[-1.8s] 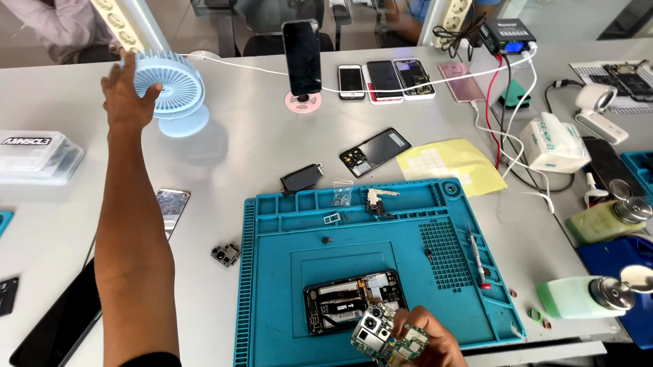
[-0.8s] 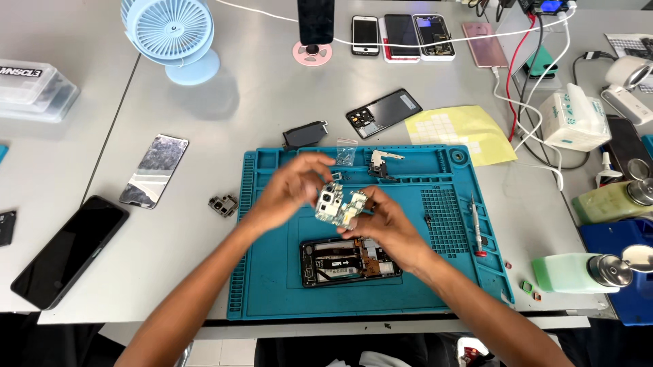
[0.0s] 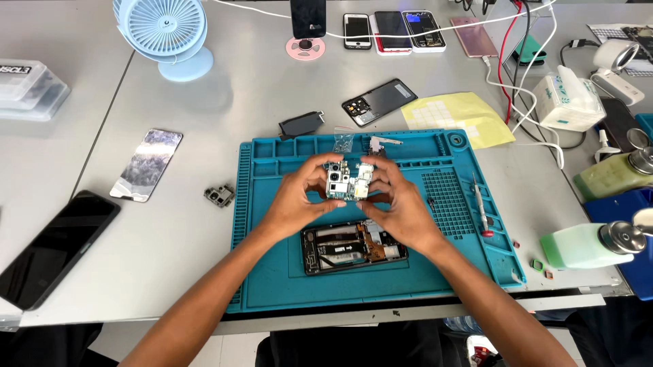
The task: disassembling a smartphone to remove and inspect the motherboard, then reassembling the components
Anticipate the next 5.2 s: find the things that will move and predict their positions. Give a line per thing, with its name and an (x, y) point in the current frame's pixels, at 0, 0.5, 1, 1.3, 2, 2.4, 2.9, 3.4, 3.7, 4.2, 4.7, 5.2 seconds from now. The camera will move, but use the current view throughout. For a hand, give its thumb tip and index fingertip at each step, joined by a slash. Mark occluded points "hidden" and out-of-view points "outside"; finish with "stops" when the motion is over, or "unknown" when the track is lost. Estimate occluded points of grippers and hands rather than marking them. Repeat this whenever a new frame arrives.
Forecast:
green motherboard with cameras: (349, 181) (350, 191) (388, 175) (409, 162) (365, 188) (368, 198) (361, 201) (357, 205) (357, 202) (358, 202) (363, 199) (368, 193)
left hand: (341, 202)/(341, 151) (345, 213)/(343, 164) (358, 267)/(353, 180) (371, 260)/(362, 194) (344, 199)/(349, 160) (334, 193)/(340, 173) (340, 200)/(342, 204) (334, 190)/(333, 197) (333, 197)/(333, 201) (331, 201)/(333, 201) (345, 234)/(346, 215) (361, 249)/(361, 216)
right hand: (362, 204)/(361, 154) (369, 209)/(365, 165) (400, 198)/(403, 156) (419, 188)/(431, 144) (382, 211)/(380, 171) (383, 219)/(382, 177) (375, 217)/(377, 187) (379, 203)/(373, 195) (381, 201)/(376, 193) (381, 199)/(376, 193) (385, 194)/(379, 187) (389, 189)/(384, 182)

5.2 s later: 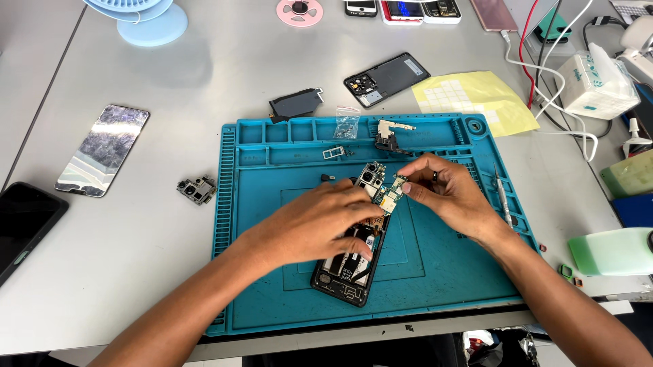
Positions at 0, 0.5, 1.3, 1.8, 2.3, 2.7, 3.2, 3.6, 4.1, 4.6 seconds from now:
green motherboard with cameras: (381, 188) (377, 195) (375, 201) (367, 203) stops
left hand: (378, 261)/(375, 217) (386, 261)/(376, 233) (369, 209)/(370, 217) (318, 190)/(336, 179) (317, 197)/(334, 190) (316, 198)/(333, 194) (313, 209)/(333, 198) (317, 209)/(333, 197) (318, 208)/(329, 203) (318, 197)/(337, 193)
right hand: (407, 185)/(401, 176) (401, 189)/(394, 182) (386, 219)/(383, 184) (386, 228)/(379, 188) (385, 227)/(373, 190) (383, 227)/(372, 189) (387, 213)/(375, 188) (389, 205)/(375, 188) (387, 209)/(380, 208) (389, 211)/(376, 204)

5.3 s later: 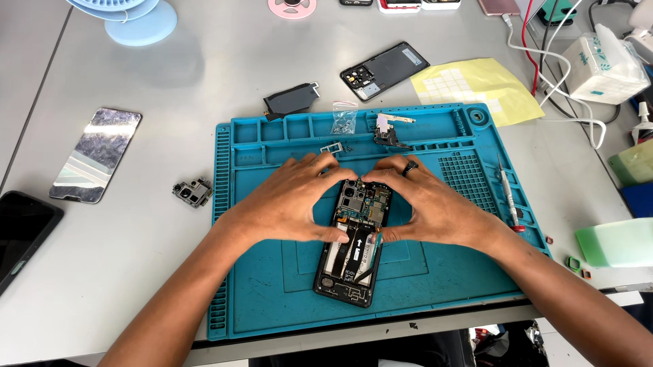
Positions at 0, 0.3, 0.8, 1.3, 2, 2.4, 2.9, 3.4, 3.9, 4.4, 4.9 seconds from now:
green motherboard with cameras: (363, 204) (364, 204) (364, 205) (372, 203) (392, 194) (388, 203) (381, 174) (382, 177) (384, 180) (384, 186) (385, 181)
open black smartphone chassis: (353, 244) (353, 245) (353, 246) (357, 244) (382, 215) (381, 219) (375, 203) stops
left hand: (349, 244)/(354, 177) (348, 248)/(354, 177) (348, 249)/(352, 180) (354, 243)/(348, 176) (360, 187)/(378, 161) (357, 196)/(373, 173) (351, 179)/(369, 151) stops
right hand: (369, 242)/(360, 177) (369, 240)/(359, 177) (370, 242)/(361, 180) (375, 240)/(388, 184) (418, 207)/(409, 164) (396, 192)/(388, 178) (418, 180)/(410, 142) (428, 176)/(405, 157) (462, 157)/(401, 156) (440, 177)/(399, 166) (425, 179)/(420, 164)

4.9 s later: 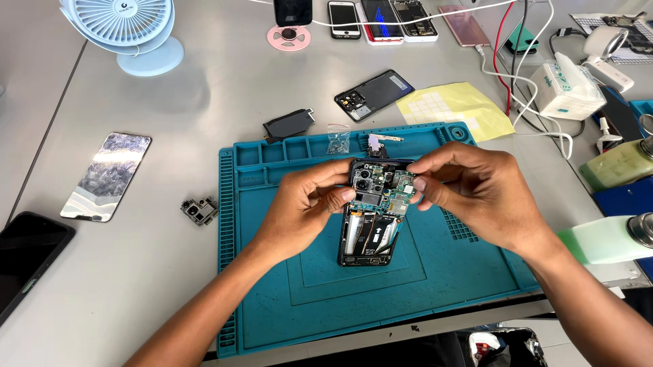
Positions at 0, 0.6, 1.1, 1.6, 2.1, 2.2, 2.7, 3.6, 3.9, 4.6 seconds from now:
green motherboard with cameras: (383, 190) (383, 190) (384, 190) (384, 189) (385, 192) (386, 193) (385, 190) (386, 187) (387, 190) (389, 202)
left hand: (355, 191)/(366, 163) (353, 191)/(367, 164) (353, 195)/(366, 160) (353, 193)/(366, 158) (358, 200)/(369, 165) (358, 202)/(371, 167) (358, 203)/(371, 163) (376, 213)/(383, 187) (376, 214)/(385, 186) (378, 221)/(390, 201)
right hand: (418, 187)/(412, 174) (416, 187)/(422, 175) (416, 185)/(418, 173) (410, 197)/(416, 172) (405, 190)/(419, 175) (404, 187)/(418, 174) (403, 186)/(410, 187) (400, 204)/(401, 175) (400, 206)/(401, 175) (396, 232)/(400, 194)

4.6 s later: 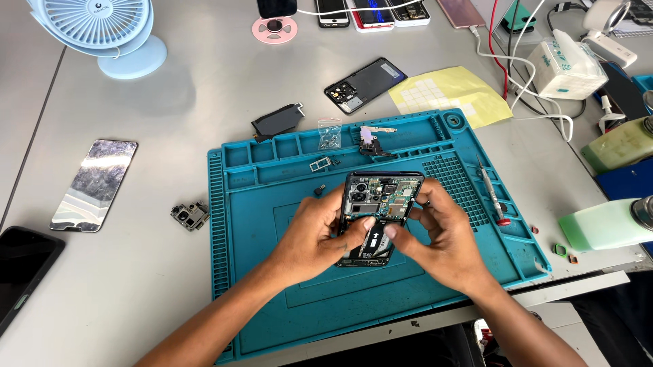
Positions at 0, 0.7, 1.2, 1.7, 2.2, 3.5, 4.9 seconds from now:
left hand: (370, 218)/(382, 198) (373, 226)/(383, 195) (369, 222)/(380, 188) (368, 218)/(379, 198) (375, 229)/(384, 197) (358, 220)/(372, 224) (371, 226)/(381, 206)
right hand: (391, 228)/(394, 188) (388, 223)/(402, 197) (387, 223)/(388, 189) (394, 228)/(391, 196) (398, 226)/(398, 206) (404, 224)/(406, 206) (390, 229)/(390, 206)

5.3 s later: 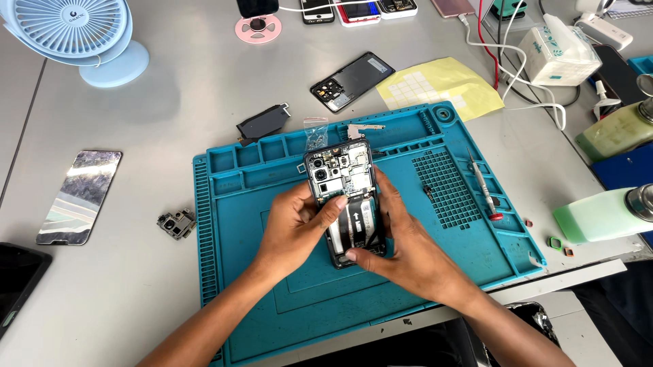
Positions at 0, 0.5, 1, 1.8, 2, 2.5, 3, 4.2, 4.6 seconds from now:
green motherboard with cameras: (341, 172) (344, 225) (314, 251) (319, 250) (319, 250) (319, 250) (319, 250) (338, 249) (339, 249)
open black smartphone chassis: (346, 204) (371, 232) (345, 244) (355, 243) (355, 243) (355, 243) (355, 243) (358, 223) (358, 220)
small dark round component: (306, 192) (306, 192) (306, 192) (292, 177) (263, 159) (263, 172) hidden (260, 175) (260, 175)
tiny black front camera module: (428, 191) (428, 191) (428, 191) (430, 192) (431, 192) (426, 192) (415, 191) (349, 253) (342, 266)
left hand: (345, 203)/(348, 186) (264, 177)/(260, 150) (299, 201)/(296, 179) (289, 189)/(290, 170) (262, 165)/(263, 156) (260, 174)/(264, 171) (295, 211)/(303, 192) (331, 277)/(339, 233) (336, 272)/(329, 267)
right hand: (350, 254)/(376, 167) (393, 271)/(361, 193) (369, 274)/(332, 218) (415, 181)/(402, 176) (436, 198)/(423, 189) (430, 199)/(425, 190) (427, 190)/(414, 190) (353, 257)/(350, 251) (356, 263)/(340, 272)

